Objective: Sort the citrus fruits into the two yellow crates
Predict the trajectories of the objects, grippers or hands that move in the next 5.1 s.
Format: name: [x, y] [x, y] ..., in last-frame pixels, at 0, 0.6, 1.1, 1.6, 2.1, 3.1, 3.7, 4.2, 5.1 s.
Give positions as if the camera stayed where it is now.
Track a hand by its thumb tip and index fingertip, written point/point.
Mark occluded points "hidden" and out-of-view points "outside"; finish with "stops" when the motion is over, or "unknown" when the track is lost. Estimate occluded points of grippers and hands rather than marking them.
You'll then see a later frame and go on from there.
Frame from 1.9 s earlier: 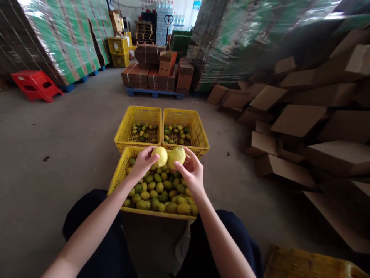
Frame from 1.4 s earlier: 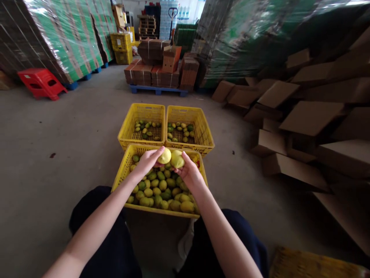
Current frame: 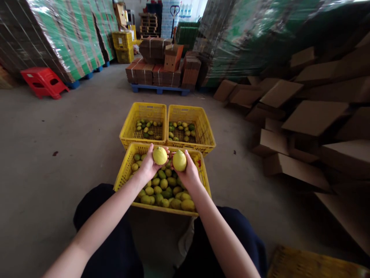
round yellow lemon: [160, 156] [159, 152] [160, 151] [160, 153] [157, 152] [161, 145] [166, 151] [163, 146] [158, 156]
large yellow-green lemon: [180, 161] [178, 160] [179, 161] [178, 162] [176, 159] [183, 151] [180, 153] [178, 151] [182, 160]
left hand: [153, 144]/[165, 148] [159, 144]/[159, 146] [155, 140]/[164, 145] [155, 142]/[165, 146] [153, 142]/[162, 145] [167, 149]/[159, 139] [170, 157]/[169, 147] [164, 147]/[164, 137] [155, 146]/[160, 141]
right hand: [183, 148]/[178, 153] [180, 151]/[179, 154] [182, 149]/[178, 155] [183, 148]/[176, 153] [181, 156]/[178, 150] [176, 156]/[186, 143] [178, 159]/[181, 148] [179, 157]/[185, 150] [190, 151]/[185, 145]

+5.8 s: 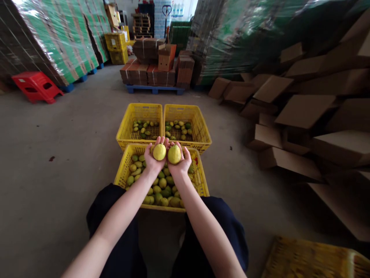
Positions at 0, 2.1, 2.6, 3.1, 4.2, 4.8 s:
large yellow-green lemon: [175, 154] [181, 192] hidden hidden hidden hidden
large green lemon: hidden hidden hidden hidden [194, 185] [186, 191]
left hand: [154, 143]/[159, 136] [134, 193]/[134, 188] [130, 191]/[130, 187] [137, 198]/[137, 192] [150, 170]/[150, 169] [143, 163]/[143, 158]
right hand: [183, 146]/[178, 143] [182, 172]/[179, 170] [192, 145]/[188, 147] [154, 176]/[156, 174] [202, 181]/[189, 180] [192, 178]/[181, 182]

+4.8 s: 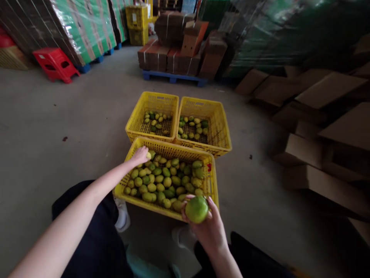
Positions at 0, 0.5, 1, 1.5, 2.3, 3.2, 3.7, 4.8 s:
large green lemon: [197, 209] [195, 174] [189, 165] [190, 162] [182, 170] [188, 165] [191, 167] [188, 169]
elongated yellow lemon: [149, 155] [178, 157] [172, 159] [172, 156] [167, 162] [160, 160] stops
left hand: [151, 159]/[151, 154] [170, 155]/[176, 157] [175, 169]/[176, 154] [175, 166]/[172, 148] [168, 151]/[173, 163] [157, 145]/[167, 155] [157, 144]/[167, 152] [162, 146]/[170, 149]
right hand: [207, 196]/[192, 196] [200, 166]/[191, 166] [182, 171]/[189, 159] [180, 169]/[194, 153] [183, 156]/[177, 166] [194, 152]/[190, 156] [197, 151]/[189, 158] [193, 152]/[182, 155]

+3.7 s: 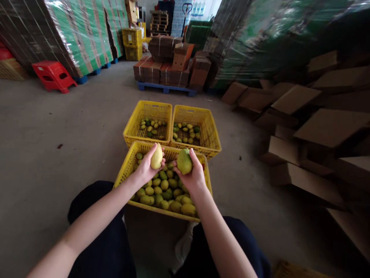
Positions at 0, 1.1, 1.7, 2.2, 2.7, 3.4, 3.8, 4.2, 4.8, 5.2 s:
large green lemon: [184, 161] [182, 164] [172, 156] [161, 155] [155, 161] [160, 157] stops
elongated yellow lemon: [157, 157] [158, 157] [161, 161] [155, 171] [167, 165] [172, 165] [174, 164] [173, 164] [181, 162] [181, 162]
left hand: [155, 143]/[163, 150] [159, 144]/[166, 147] [160, 150]/[169, 147] [154, 146]/[166, 148] [153, 149]/[158, 154] [157, 149]/[164, 149] [158, 150]/[165, 152] [160, 146]/[165, 147] [158, 144]/[167, 150] [157, 145]/[165, 147]
right hand: [189, 147]/[183, 154] [186, 149]/[177, 152] [159, 164]/[166, 150] [156, 176]/[155, 161] [166, 169]/[165, 161] [171, 155]/[174, 156] [173, 152]/[172, 157] [174, 153]/[174, 157] [183, 150]/[180, 152] [184, 149]/[178, 153]

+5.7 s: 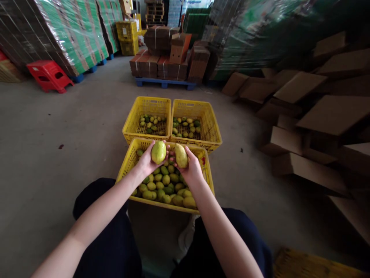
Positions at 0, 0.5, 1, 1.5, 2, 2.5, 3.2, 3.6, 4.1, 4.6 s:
large green lemon: [158, 151] [158, 155] [153, 148] [157, 154] [156, 152] [162, 153] [158, 152] [160, 150] [162, 150] [167, 147]
elongated yellow lemon: [181, 155] [181, 156] [180, 160] [182, 154] [185, 155] [185, 156] [184, 153] [181, 153] [185, 152] [183, 146]
left hand: [155, 141]/[164, 141] [159, 144]/[165, 146] [149, 138]/[155, 139] [155, 143]/[163, 143] [154, 143]/[157, 146] [159, 141]/[164, 140] [156, 141]/[166, 146] [156, 143]/[167, 143] [159, 142]/[167, 144] [173, 155]/[165, 137]
right hand: [182, 146]/[177, 148] [181, 146]/[178, 149] [179, 149]/[177, 154] [181, 143]/[178, 146] [182, 144]/[181, 149] [186, 144]/[183, 147] [183, 145]/[181, 146] [184, 146]/[179, 147] [185, 146]/[180, 146] [180, 147]/[186, 141]

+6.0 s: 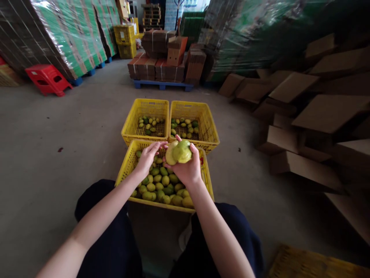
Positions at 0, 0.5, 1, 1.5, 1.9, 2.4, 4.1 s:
large green lemon: [183, 151] [180, 156] [188, 151] [185, 156] [183, 154] [184, 156] [175, 155]
elongated yellow lemon: [172, 153] [170, 158] [164, 148] [161, 154] [157, 149] [162, 149] hidden
left hand: [163, 145]/[166, 142] [171, 155]/[173, 152] [170, 155]/[162, 144] [161, 143]/[170, 141] [153, 140]/[162, 133] [158, 138]/[167, 132] [150, 169]/[151, 161]
right hand: [189, 143]/[176, 135] [186, 146]/[172, 140] [178, 151]/[185, 142] [189, 146]/[182, 143] [189, 147]/[183, 140] [189, 146]/[187, 141] [174, 145]/[173, 146]

